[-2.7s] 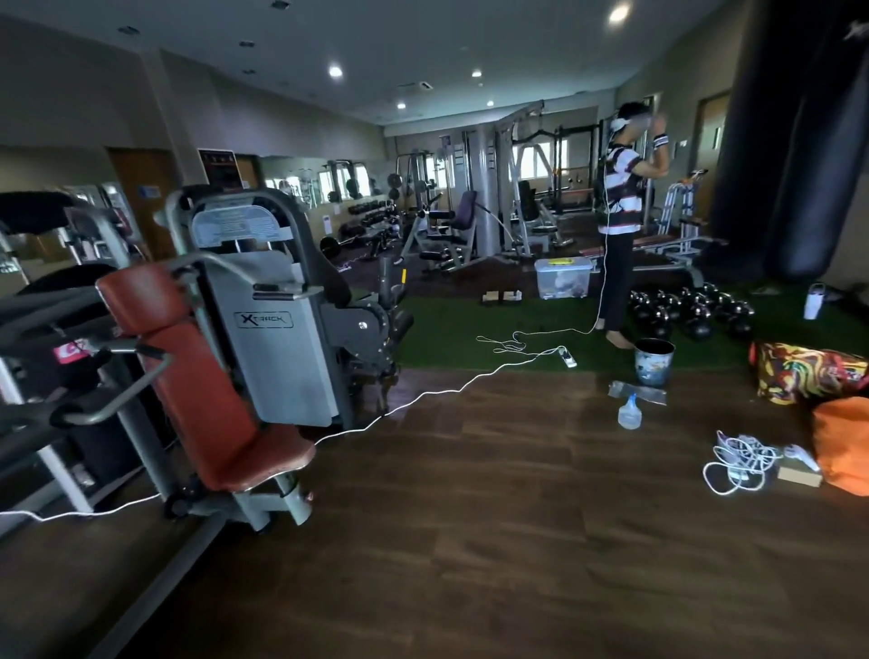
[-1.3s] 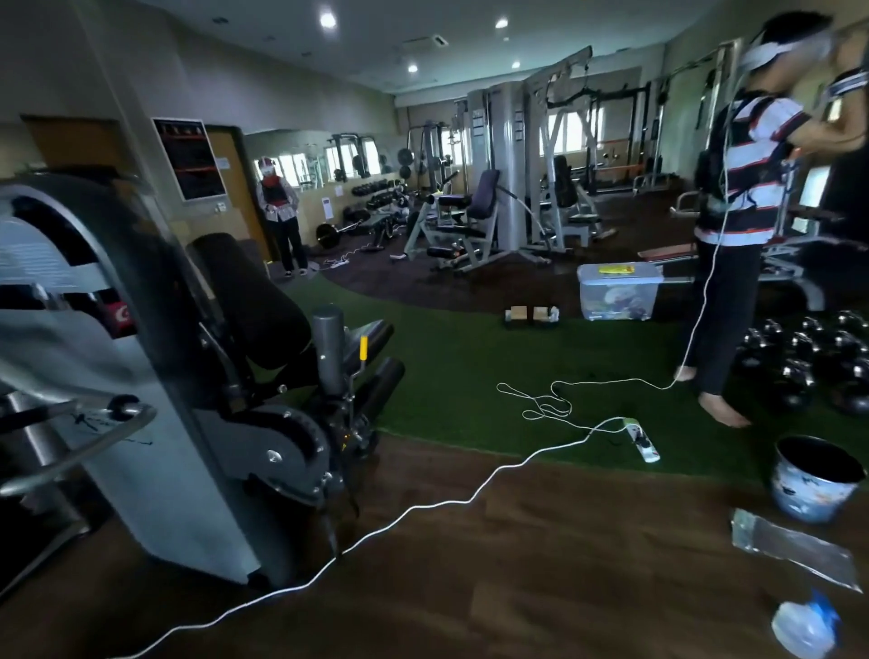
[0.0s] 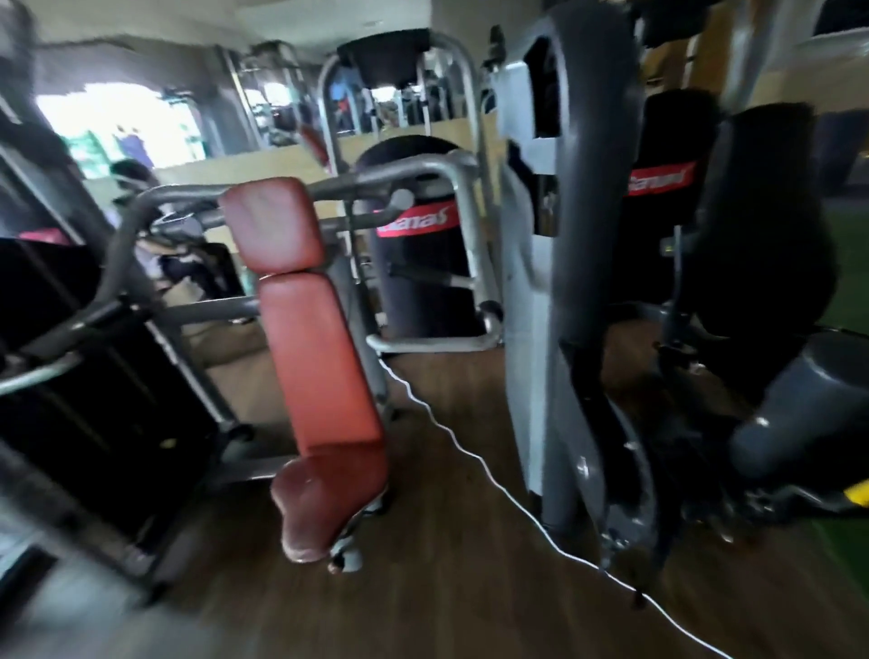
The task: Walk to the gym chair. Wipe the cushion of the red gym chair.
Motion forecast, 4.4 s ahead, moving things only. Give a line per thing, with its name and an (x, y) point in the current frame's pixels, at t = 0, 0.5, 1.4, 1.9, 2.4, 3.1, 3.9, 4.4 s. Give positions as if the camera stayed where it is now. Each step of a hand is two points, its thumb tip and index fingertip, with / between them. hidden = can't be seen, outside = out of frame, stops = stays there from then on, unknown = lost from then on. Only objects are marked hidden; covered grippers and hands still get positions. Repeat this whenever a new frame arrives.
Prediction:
blue checkered rag: hidden hidden (288, 517) (293, 513) (275, 442) (303, 509) (313, 514) (292, 509)

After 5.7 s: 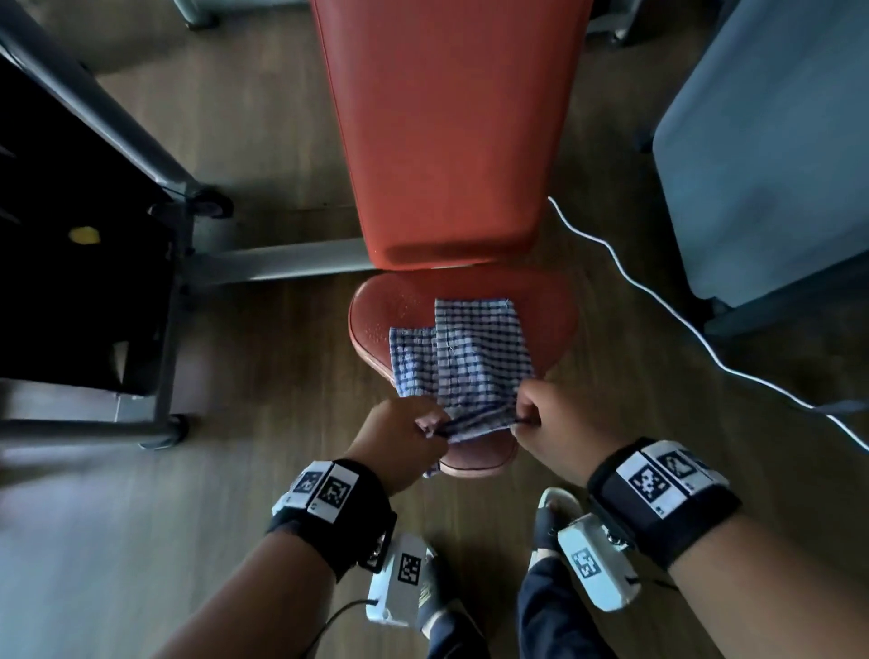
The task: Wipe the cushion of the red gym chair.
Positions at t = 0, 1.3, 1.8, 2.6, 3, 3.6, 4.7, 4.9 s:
blue checkered rag: (463, 367) (454, 338) (432, 328) (395, 301) (470, 288) (367, 302) (464, 375) (460, 373)
left hand: (442, 444)/(450, 433) (447, 454)/(418, 420) (444, 439)/(412, 404) stops
right hand: (517, 428)/(525, 423) (451, 372)/(436, 337) (436, 353)/(417, 316) (400, 323)/(388, 286) (482, 305)/(467, 271) (375, 327)/(348, 302) (478, 404)/(453, 365) (478, 403)/(447, 362)

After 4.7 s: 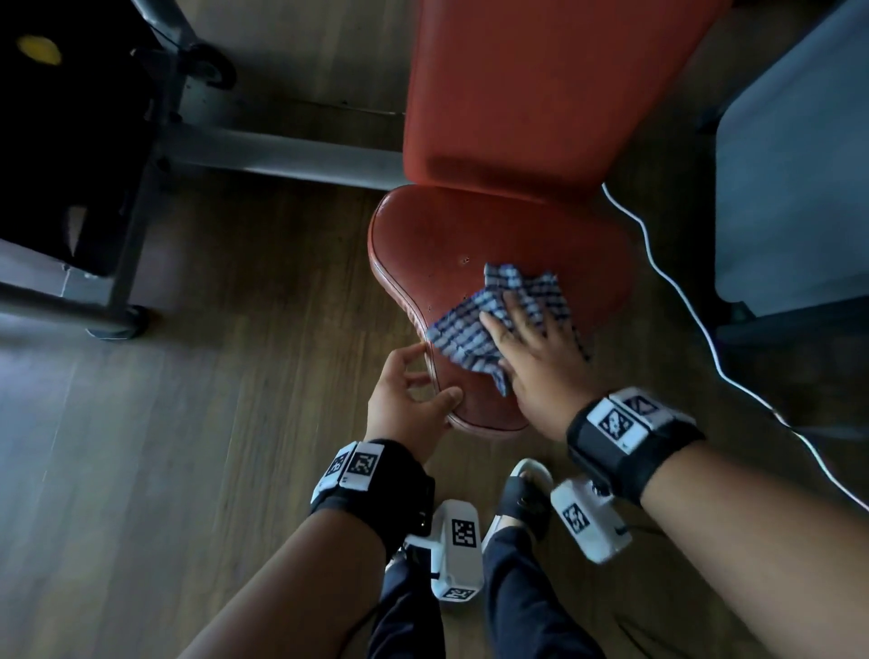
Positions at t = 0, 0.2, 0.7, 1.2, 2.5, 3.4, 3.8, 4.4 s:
blue checkered rag: (497, 322) (492, 319) (501, 348) (519, 285) (597, 279) (514, 243) (557, 240) (446, 223)
left hand: (458, 391)/(432, 347) (458, 391)/(430, 348) (458, 392)/(432, 348) (459, 384)/(424, 309) (524, 379)/(443, 275) (523, 381)/(446, 275) (524, 380)/(445, 277) (467, 391)/(424, 315)
right hand: (506, 358)/(486, 307) (505, 357)/(480, 303) (505, 390)/(492, 335) (513, 319)/(508, 272) (583, 304)/(621, 266) (493, 276)/(493, 231) (533, 276)/(529, 227) (450, 256)/(441, 216)

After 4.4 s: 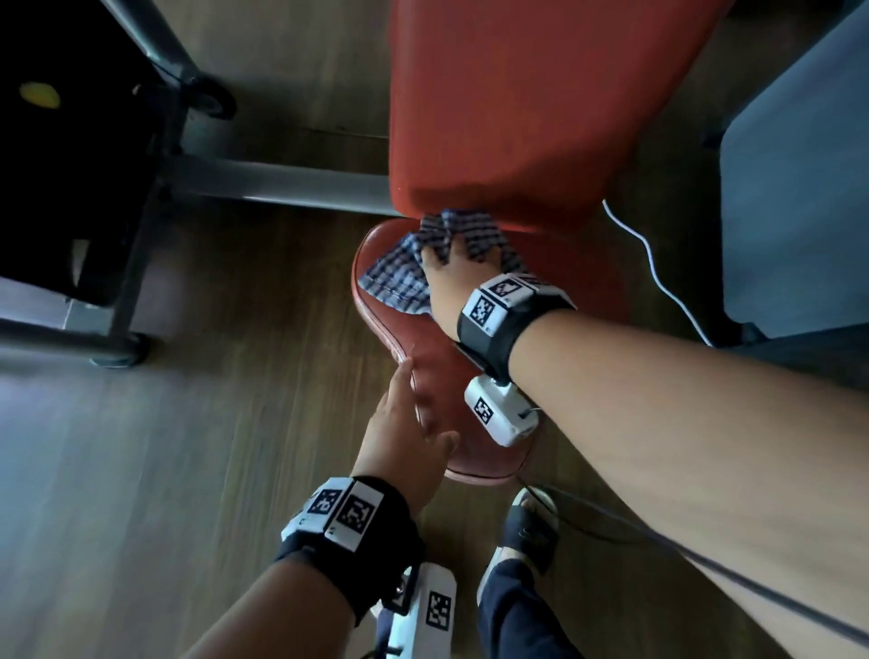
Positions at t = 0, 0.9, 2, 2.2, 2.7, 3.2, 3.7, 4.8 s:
blue checkered rag: (432, 258) (469, 288) (439, 267) (459, 289) (447, 272) (407, 280) (398, 252) (467, 251)
right hand: (436, 292)/(427, 250) (473, 299)/(467, 261) (432, 305)/(425, 255) (450, 330)/(445, 280) (439, 312)/(435, 260) (414, 328)/(398, 279) (407, 277)/(384, 234) (454, 285)/(455, 236)

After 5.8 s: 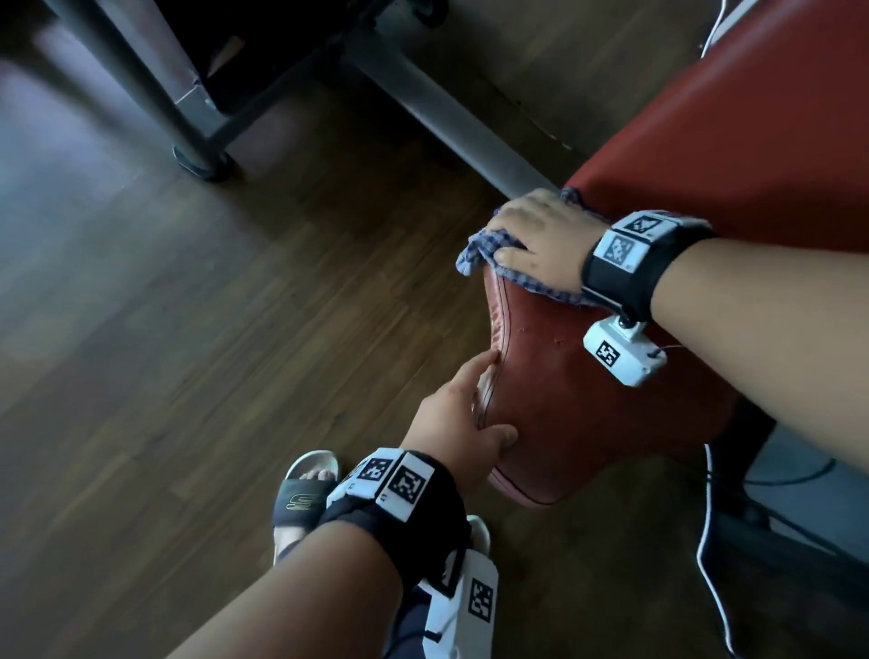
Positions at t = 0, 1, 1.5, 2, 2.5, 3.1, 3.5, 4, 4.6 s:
blue checkered rag: (509, 255) (552, 235) (579, 248) (634, 305) (691, 386) (678, 436) (633, 444) (616, 445) (650, 425)
left hand: (509, 427)/(497, 345) (512, 429)/(500, 347) (511, 431)/(504, 337) (570, 430)/(553, 312) (570, 425)/(552, 311) (589, 449)/(561, 316) (582, 445)/(554, 317) (555, 433)/(542, 325) (512, 429)/(516, 346)
right hand: (498, 253)/(493, 232) (545, 220)/(564, 207) (573, 243)/(596, 232) (639, 280)/(654, 291) (693, 365)/(728, 365) (658, 427)/(722, 444) (610, 437)/(672, 437) (594, 443)/(657, 437) (611, 420)/(663, 414)

